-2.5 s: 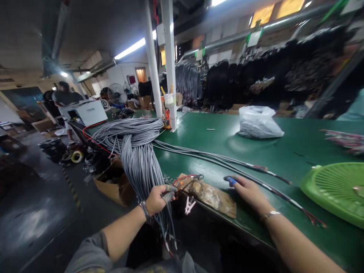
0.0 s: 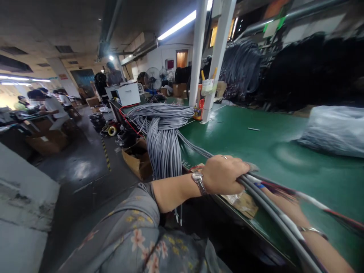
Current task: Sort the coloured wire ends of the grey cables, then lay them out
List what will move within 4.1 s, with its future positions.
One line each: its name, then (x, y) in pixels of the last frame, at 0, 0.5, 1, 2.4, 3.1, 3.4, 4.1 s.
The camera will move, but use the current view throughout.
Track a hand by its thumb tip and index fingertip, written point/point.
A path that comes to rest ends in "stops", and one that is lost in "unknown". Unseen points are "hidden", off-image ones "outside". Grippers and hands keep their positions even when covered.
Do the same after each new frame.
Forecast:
bunch of grey cables with coloured wire ends: (250, 182) (127, 183) (165, 201) (162, 194) (164, 202) (165, 200) (170, 194)
left hand: (246, 181)/(249, 172) (141, 165)/(155, 159) (181, 205)/(183, 218) (167, 192)/(176, 197) (185, 210)/(190, 208) unknown
right hand: (251, 184)/(250, 185) (258, 186)/(257, 188) (255, 187)/(251, 185) (178, 211)/(176, 206) (187, 202)/(188, 203) (186, 204)/(187, 199) (180, 201)/(182, 210)

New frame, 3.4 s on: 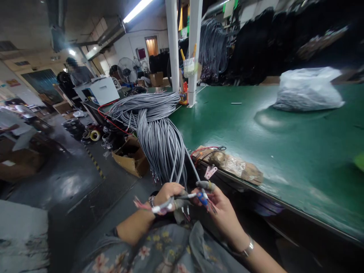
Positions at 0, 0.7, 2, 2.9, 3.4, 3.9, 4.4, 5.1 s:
bunch of grey cables with coloured wire ends: (179, 198) (178, 190) (180, 186) stops
right hand: (200, 195)/(197, 188) (190, 192)/(193, 200) (199, 186)/(201, 192) (204, 186)/(201, 187) (196, 183)/(197, 188) (195, 182)/(197, 187) (202, 178)/(202, 184) (194, 181)/(195, 186)

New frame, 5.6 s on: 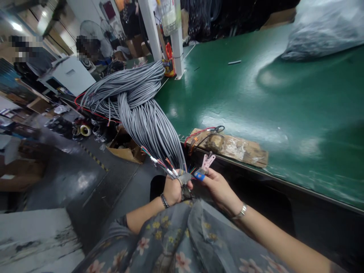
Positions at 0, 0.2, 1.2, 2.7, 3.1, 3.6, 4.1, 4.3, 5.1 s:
bunch of grey cables with coloured wire ends: (175, 175) (176, 175) (177, 175) (186, 167) (187, 167) (182, 176) (185, 173) stops
left hand: (190, 171)/(189, 184) (193, 172)/(190, 185) (194, 173)/(190, 185) (202, 179)/(195, 181) (205, 177)/(197, 180) (202, 181)/(195, 189) (206, 175)/(199, 185) (206, 176)/(199, 186) (203, 172)/(201, 185)
right hand: (194, 173)/(197, 176) (197, 173)/(199, 177) (201, 174)/(200, 177) (212, 156)/(205, 164) (211, 156)/(204, 164) (211, 155)/(201, 161) (211, 153)/(202, 159) (211, 152)/(201, 159) unknown

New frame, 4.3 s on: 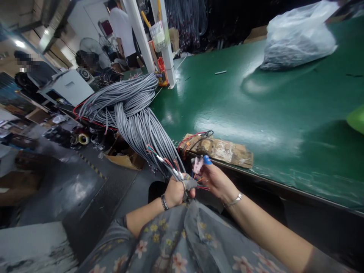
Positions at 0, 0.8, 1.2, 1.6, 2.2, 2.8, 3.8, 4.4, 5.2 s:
left hand: (198, 179)/(193, 190) (196, 175)/(194, 188) (196, 177)/(193, 188) (193, 180)/(192, 192) (193, 177)/(193, 188) (191, 179)/(191, 191) (194, 176)/(192, 187) (197, 183)/(192, 193) (190, 178)/(193, 186)

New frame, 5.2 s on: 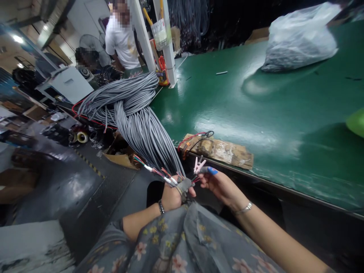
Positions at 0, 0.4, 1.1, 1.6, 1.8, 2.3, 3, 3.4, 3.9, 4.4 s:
left hand: (190, 178)/(192, 186) (192, 174)/(193, 184) (195, 181)/(194, 192) (203, 192)/(195, 195) (193, 180)/(193, 188) (196, 186)/(194, 193) (196, 188)/(193, 193) (187, 179)/(191, 184) (195, 183)/(191, 191) (196, 183)/(191, 191)
right hand: (208, 169)/(199, 172) (203, 158)/(192, 165) (206, 165)/(196, 175) (192, 188)/(193, 190) (196, 184)/(196, 181) (192, 181)/(195, 183) (188, 180)/(191, 183) (192, 178)/(193, 182) (187, 180)/(191, 181) (186, 180)/(190, 181)

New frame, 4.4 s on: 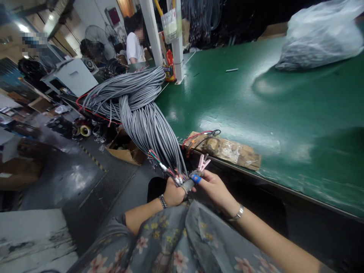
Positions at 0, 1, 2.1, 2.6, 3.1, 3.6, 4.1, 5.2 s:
bunch of grey cables with coloured wire ends: (179, 181) (175, 178) (182, 168) (183, 168) (181, 175) (184, 173) (180, 177) (180, 181)
left hand: (199, 181)/(193, 188) (192, 175)/(190, 185) (198, 178)/(196, 182) (199, 180)/(197, 183) (197, 177)/(198, 183) (202, 176)/(202, 184) (196, 177)/(197, 183) (200, 181)/(196, 189)
right hand: (190, 177)/(193, 178) (192, 172)/(194, 176) (209, 157)/(196, 160) (209, 157)/(198, 160) (207, 158)/(199, 164) (207, 155)/(197, 159) (206, 158)/(198, 161) (201, 178)/(198, 179)

